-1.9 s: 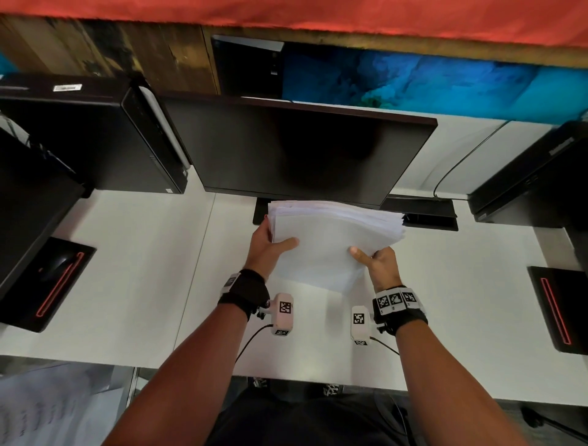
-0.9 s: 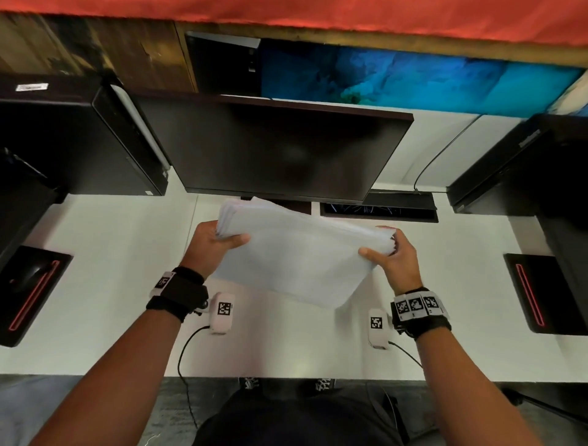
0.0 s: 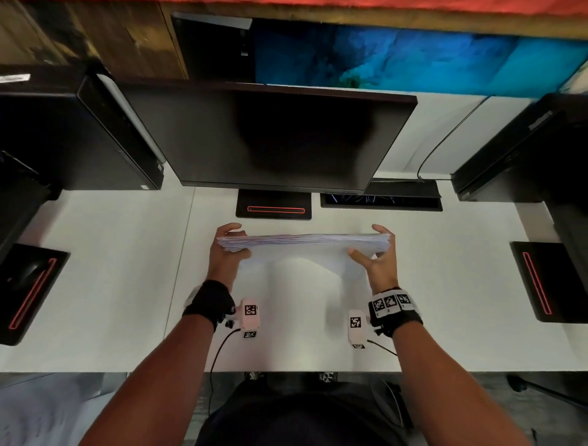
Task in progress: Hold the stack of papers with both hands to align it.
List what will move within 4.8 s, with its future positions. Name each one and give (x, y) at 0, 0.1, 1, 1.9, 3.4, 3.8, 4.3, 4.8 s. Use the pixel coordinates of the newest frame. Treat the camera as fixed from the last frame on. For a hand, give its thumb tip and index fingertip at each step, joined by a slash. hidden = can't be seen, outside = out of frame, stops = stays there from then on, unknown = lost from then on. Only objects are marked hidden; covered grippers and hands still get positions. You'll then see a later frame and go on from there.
left hand: (249, 257)/(241, 229) (247, 253)/(239, 227) (253, 248)/(244, 230) (249, 235)/(248, 225) (255, 258)/(249, 241) (255, 251)/(253, 242) (245, 227)/(248, 229) (232, 221)/(239, 223)
right hand: (347, 253)/(370, 230) (348, 251)/(369, 226) (371, 218)/(382, 221) (353, 247)/(361, 232) (374, 222)/(380, 218) (366, 223)/(379, 215) (362, 244)/(378, 220) (359, 246)/(368, 225)

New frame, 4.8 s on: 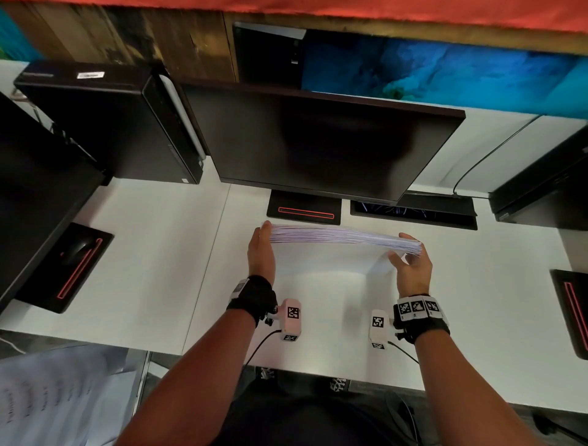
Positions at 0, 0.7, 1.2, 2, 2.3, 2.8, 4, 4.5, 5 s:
stack of white papers: (338, 247) (339, 246) (341, 242) (349, 240) (347, 240) (345, 232) (357, 237) (355, 234) (359, 231)
left hand: (269, 218)/(273, 221) (296, 257)/(276, 229) (295, 251)/(284, 231) (326, 239)/(325, 211) (314, 232)/(311, 232) (311, 236)/(313, 227) (325, 237)/(314, 209) (325, 234)/(312, 203) (335, 212)/(323, 186)
right hand: (388, 256)/(400, 235) (390, 255)/(402, 237) (387, 258)/(398, 238) (378, 218)/(385, 221) (401, 229)/(417, 217) (371, 233)/(382, 222) (412, 217)/(426, 207) (428, 217)/(419, 203) (451, 209)/(416, 198)

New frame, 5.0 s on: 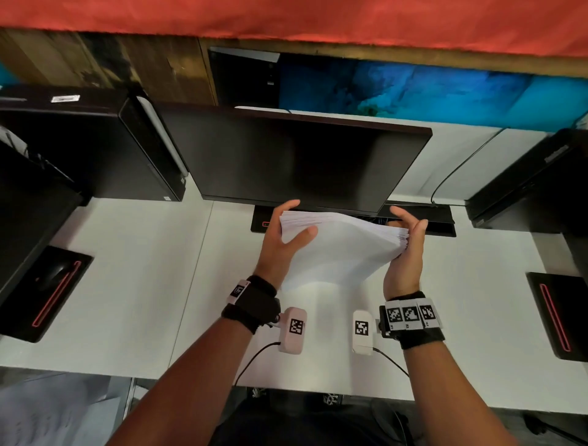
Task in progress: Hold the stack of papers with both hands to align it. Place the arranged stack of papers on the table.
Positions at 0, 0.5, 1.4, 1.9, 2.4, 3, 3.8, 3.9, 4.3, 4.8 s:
stack of white papers: (337, 246) (336, 244) (340, 241) (338, 244) (336, 243) (337, 241) (371, 279) (373, 291) (368, 302) (394, 302)
left hand: (313, 229)/(300, 203) (270, 210)/(285, 197) (312, 248)/(298, 220) (304, 255)/(301, 233) (304, 270)/(304, 252) (304, 247)/(300, 216) (338, 276)/(338, 264) (343, 287)/(339, 281) (343, 298)/(333, 294) (384, 309)/(363, 308)
right hand: (423, 223)/(392, 211) (425, 222)/(385, 214) (400, 235)/(400, 225) (358, 252)/(373, 233) (350, 270)/(354, 254) (361, 254)/(369, 230) (409, 281)/(415, 269) (411, 289)/(418, 278) (407, 306)/(410, 292) (429, 321)/(429, 317)

